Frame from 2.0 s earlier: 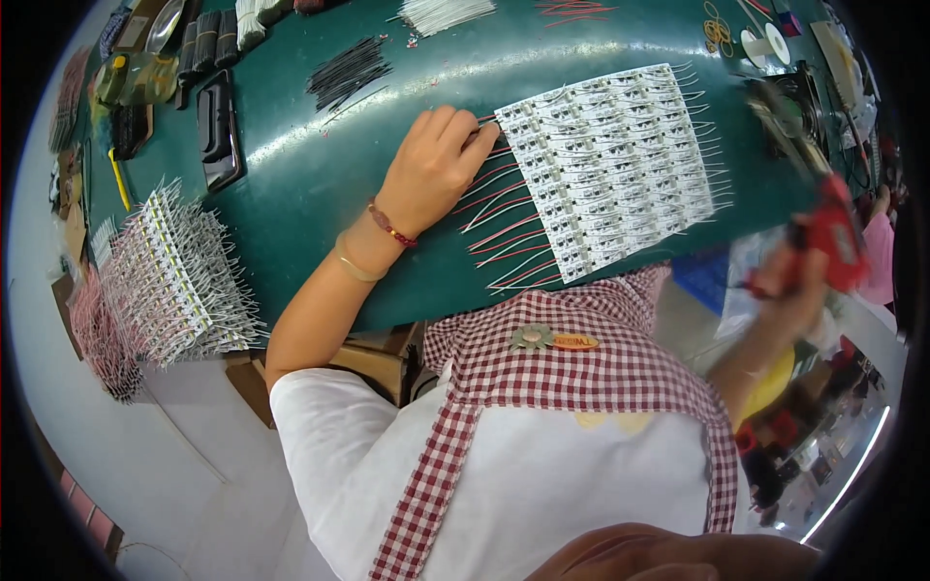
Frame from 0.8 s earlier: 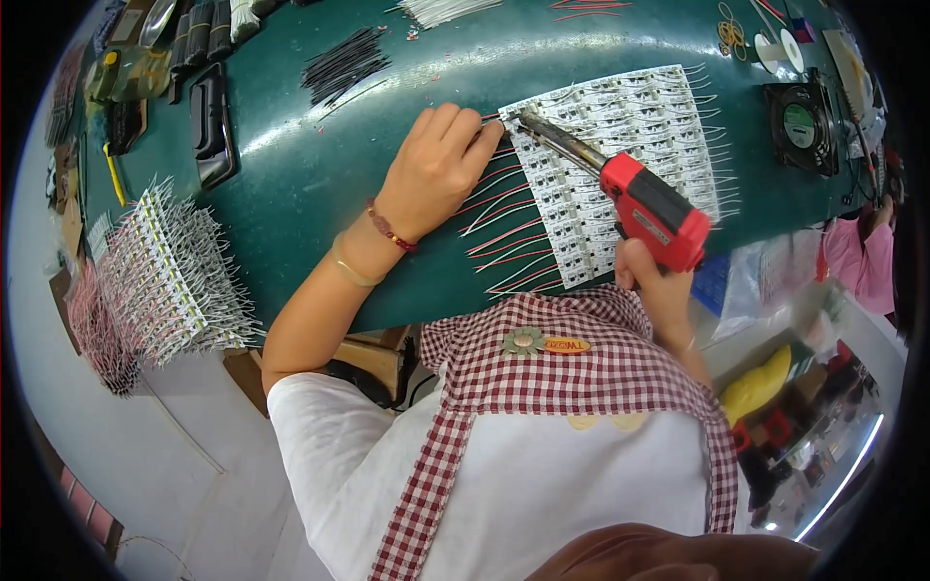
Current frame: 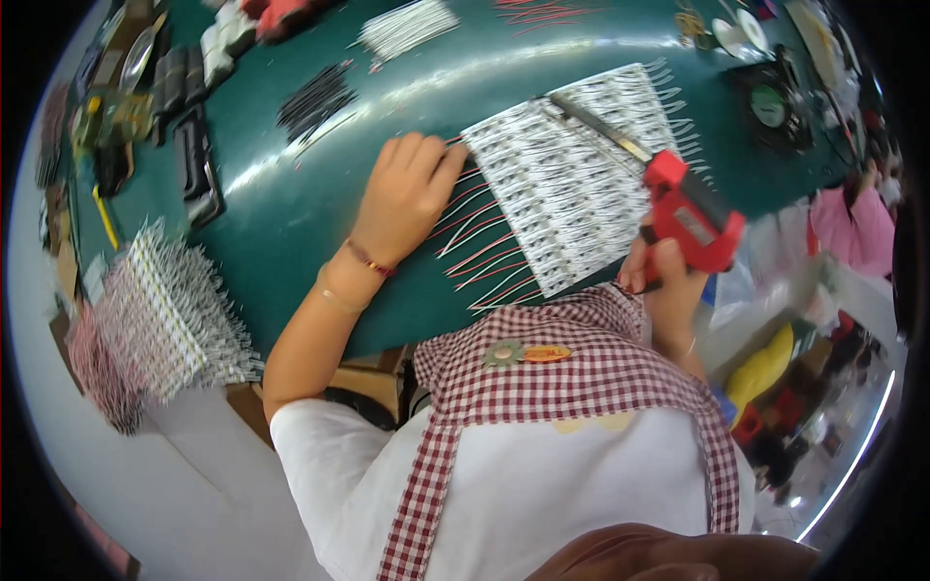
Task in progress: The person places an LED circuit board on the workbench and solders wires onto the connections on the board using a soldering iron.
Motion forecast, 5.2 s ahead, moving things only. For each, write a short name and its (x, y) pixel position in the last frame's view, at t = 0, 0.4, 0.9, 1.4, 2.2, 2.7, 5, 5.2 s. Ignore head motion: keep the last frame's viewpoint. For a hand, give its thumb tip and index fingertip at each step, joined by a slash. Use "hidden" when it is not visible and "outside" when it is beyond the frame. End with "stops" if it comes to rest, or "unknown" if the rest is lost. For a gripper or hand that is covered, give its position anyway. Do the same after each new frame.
red soldering gun: (684, 206) (827, 221) (852, 239) (838, 268) (640, 235) (650, 238) (654, 251) (652, 254)
left hand: (447, 171)/(462, 149) (483, 164)/(507, 152) (468, 176)/(493, 167) (483, 195)/(490, 189) (476, 201)/(484, 181) (480, 201)/(487, 184) (488, 219)/(499, 196) (484, 216)/(499, 193)
right hand: (658, 241)/(647, 224) (800, 231)/(788, 222) (840, 226)/(825, 225) (819, 243)/(818, 229) (616, 274)/(620, 265) (625, 278)/(626, 264) (643, 285)/(628, 271) (636, 285)/(629, 297)

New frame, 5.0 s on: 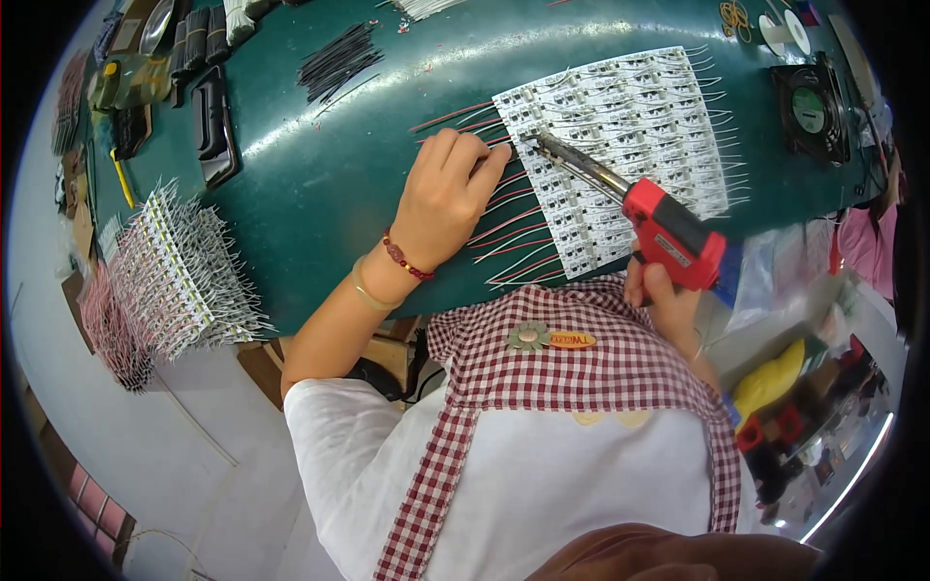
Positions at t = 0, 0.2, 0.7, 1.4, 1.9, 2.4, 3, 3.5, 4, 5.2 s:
red soldering gun: (667, 229) (664, 233) (680, 243) (669, 251) (684, 265) (668, 266) (664, 269) (677, 277) (670, 280) (666, 294)
left hand: (489, 174)/(502, 151) (485, 171)/(502, 148) (483, 169)/(505, 148) (499, 185)/(512, 162) (501, 198)/(519, 171) (507, 205)/(518, 178) (507, 205)/(518, 180) (507, 207)/(519, 182) (509, 216)/(525, 193) (515, 234)/(529, 212)
right hand: (650, 264)/(637, 249) (643, 264)/(635, 276) (658, 281)/(646, 235) (644, 287)/(635, 251) (667, 302)/(653, 258) (649, 299)/(641, 263) (639, 303)/(636, 268) (648, 311)/(642, 282) (646, 317)/(640, 276) (639, 324)/(635, 311)

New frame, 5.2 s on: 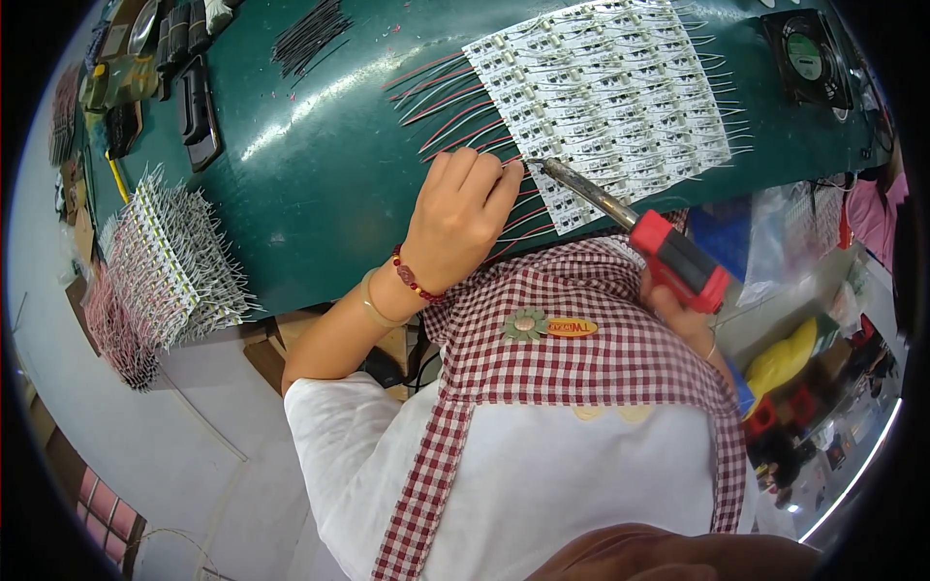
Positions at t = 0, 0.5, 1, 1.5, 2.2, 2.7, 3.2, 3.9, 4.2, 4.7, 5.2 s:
red soldering gun: (671, 256) (689, 263) (679, 268) (685, 274) (678, 278) (687, 282) (684, 286) (693, 292) (687, 294) (683, 294) (709, 285)
left hand: (500, 193)/(512, 167) (502, 194)/(517, 168) (503, 203)/(527, 181) (506, 201)/(526, 181) (511, 216)/(535, 196) (512, 211)/(533, 193) (514, 226)/(537, 210) (519, 222)/(538, 211) (524, 232)/(543, 220) stops
right hand: (644, 289)/(639, 276) (658, 300)/(649, 285) (652, 302)/(645, 285) (656, 308)/(650, 293) (653, 309)/(649, 295) (660, 315)/(655, 300) (662, 319)/(657, 302) (669, 323)/(662, 308) (667, 326)/(663, 310) (664, 325)/(661, 308) (682, 320)/(672, 289)

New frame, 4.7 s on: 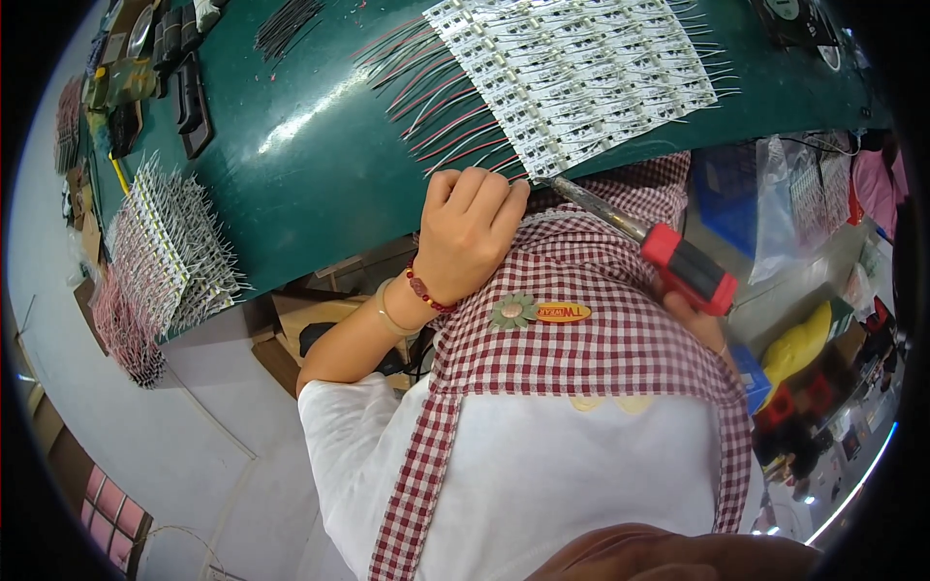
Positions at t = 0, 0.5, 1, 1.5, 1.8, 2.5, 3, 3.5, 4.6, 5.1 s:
red soldering gun: (682, 264) (709, 255) (754, 126) (720, 84) (715, 87) (715, 96) (714, 96) (712, 101) stops
white LED circuit board panel: (574, 64) (574, 64) (574, 64) (574, 64) (574, 64) (574, 64) (574, 64) (574, 67) (571, 69) (554, 75)
left hand: (508, 200)/(524, 185) (507, 196)/(522, 186) (484, 11)/outside (458, 4)/(445, 7) (486, 9)/(476, 8) (435, 12)/(424, 17) (483, 29)/(478, 23) (469, 18)/(467, 7) (500, 41)/(488, 33) (413, 61)/(401, 65)
right hand: (662, 297)/(659, 282) (681, 292)/(670, 261) (753, 157)/(708, 116) (723, 107)/(677, 69) (714, 112)/(672, 74) (709, 121)/(672, 81) (706, 119)/(671, 84) (700, 128)/(667, 90) (702, 131)/(671, 93) unknown

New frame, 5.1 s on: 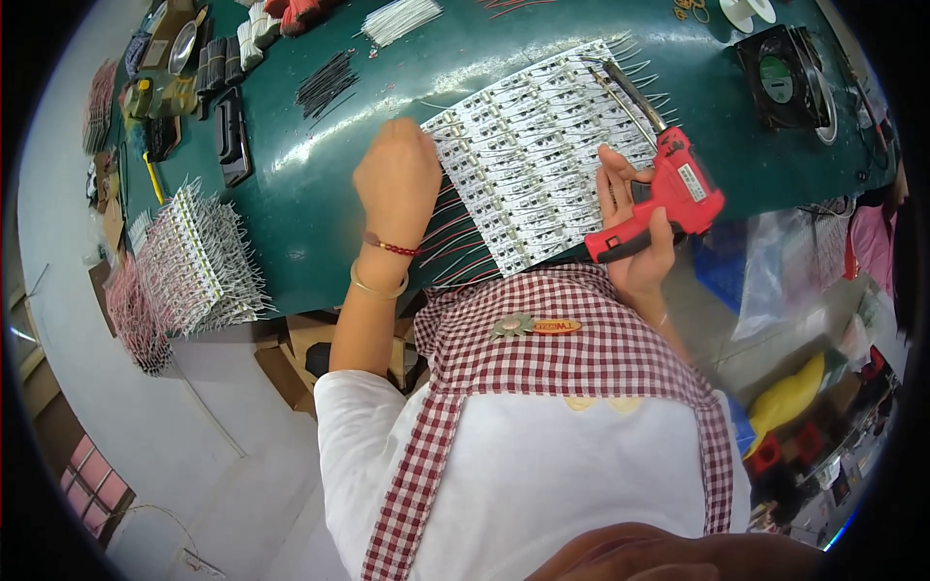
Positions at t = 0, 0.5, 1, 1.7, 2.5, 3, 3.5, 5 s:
white LED circuit board panel: (541, 153) (531, 169) stops
left hand: (422, 134)/(411, 137) (493, 153)/(487, 144) (487, 148)/(482, 143) (455, 160)/(444, 165) (473, 170)/(456, 173) (502, 176)/(494, 170) (438, 194)/(428, 198) (480, 198)/(473, 198)

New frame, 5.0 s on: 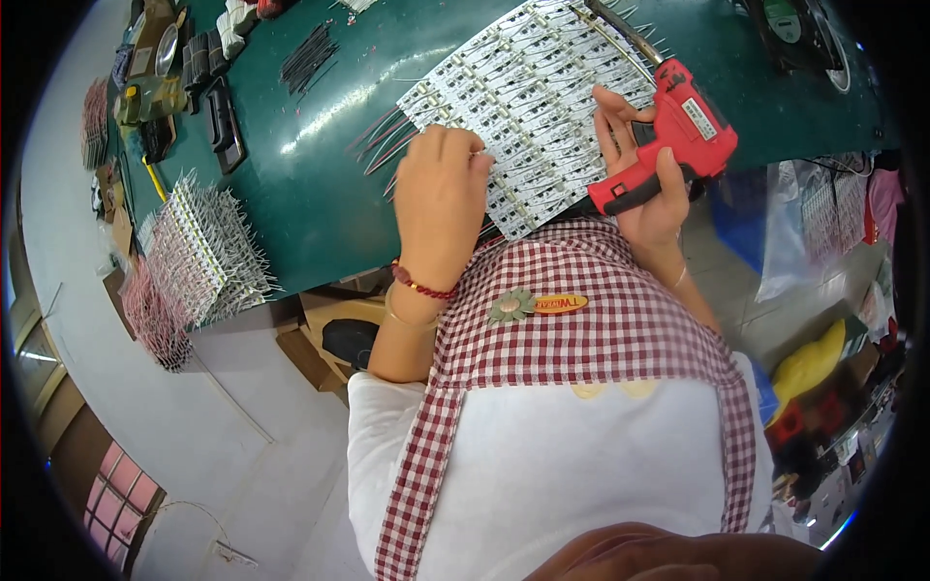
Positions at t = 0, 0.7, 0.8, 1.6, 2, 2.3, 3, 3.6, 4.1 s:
left hand: (481, 150)/(473, 150) (523, 169)/(516, 158) (525, 168)/(518, 159) (529, 185)/(521, 178) (479, 191)/(469, 198) (537, 200)/(529, 189) (532, 202)/(526, 193) (494, 204)/(484, 203) (546, 218)/(537, 213)

